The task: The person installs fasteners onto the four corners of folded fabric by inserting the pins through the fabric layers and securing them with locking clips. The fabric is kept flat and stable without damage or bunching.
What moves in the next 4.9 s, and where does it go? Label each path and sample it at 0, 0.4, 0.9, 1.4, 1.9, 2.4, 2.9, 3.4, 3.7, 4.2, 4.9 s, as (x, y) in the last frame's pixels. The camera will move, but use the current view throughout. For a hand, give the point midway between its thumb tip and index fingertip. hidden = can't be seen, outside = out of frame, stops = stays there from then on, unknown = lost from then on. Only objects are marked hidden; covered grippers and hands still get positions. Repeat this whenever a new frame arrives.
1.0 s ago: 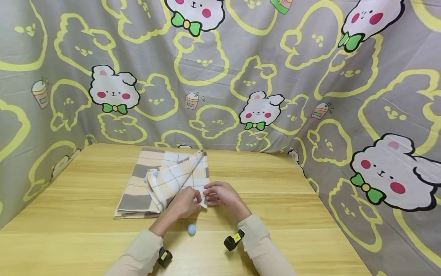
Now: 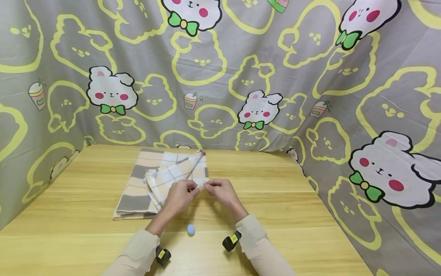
right hand: (204, 186) (204, 187) (211, 185) (218, 198) (217, 198) (220, 200) (219, 200) (217, 198) (214, 198) (210, 199) (205, 194)

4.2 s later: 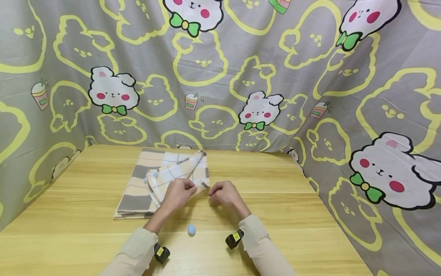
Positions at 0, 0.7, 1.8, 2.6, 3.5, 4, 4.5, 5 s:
right hand: (210, 199) (206, 194) (204, 190) (203, 193) stops

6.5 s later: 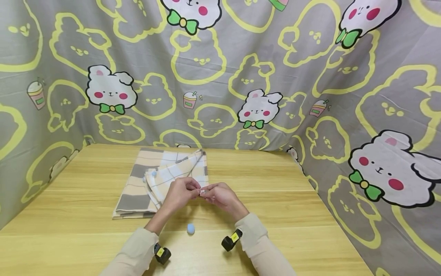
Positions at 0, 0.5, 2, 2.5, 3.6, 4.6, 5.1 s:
light blue fastener cap: (191, 228) (191, 228) (191, 228) (191, 228) (192, 226) (196, 188) (193, 183)
left hand: (199, 192) (199, 193) (199, 194) (198, 193) (191, 232) (199, 191) (195, 183)

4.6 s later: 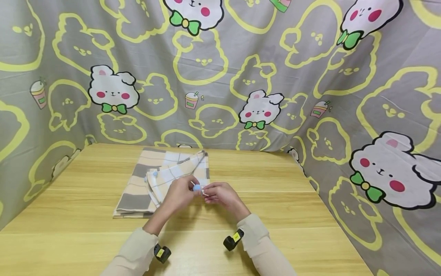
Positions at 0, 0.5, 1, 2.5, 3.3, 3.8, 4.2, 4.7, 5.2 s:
light blue fastener cap: (197, 188) (194, 183) (199, 185) (202, 185) (203, 188) (203, 189) (204, 195) (206, 201) (207, 204)
left hand: (200, 191) (197, 183) (197, 183) (203, 186) (204, 189) (204, 190) (204, 196) (206, 203) (206, 205)
right hand: (202, 192) (202, 192) (201, 192) (201, 186) (201, 188) (200, 190) (202, 196) (205, 200) (206, 202)

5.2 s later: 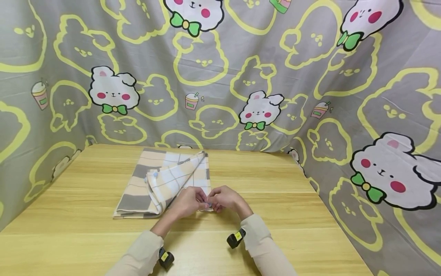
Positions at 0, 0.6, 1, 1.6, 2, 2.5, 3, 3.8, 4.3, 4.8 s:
left hand: (207, 206) (161, 169) (151, 174) (152, 177) (152, 177) (152, 175) (154, 173) (195, 184) (211, 196) (209, 200)
right hand: (206, 203) (206, 203) (206, 203) (207, 201) (207, 200) (207, 200) (207, 200) (209, 198) (210, 194) (211, 199)

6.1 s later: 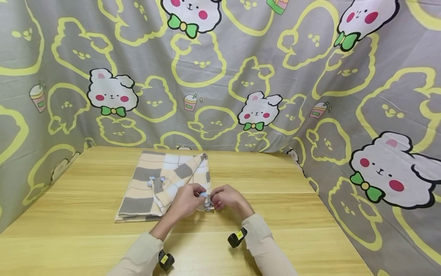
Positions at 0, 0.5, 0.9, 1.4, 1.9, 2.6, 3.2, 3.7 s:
left hand: (205, 197) (205, 194) (206, 196) (208, 202) (171, 177) (158, 180) (196, 188) (210, 198)

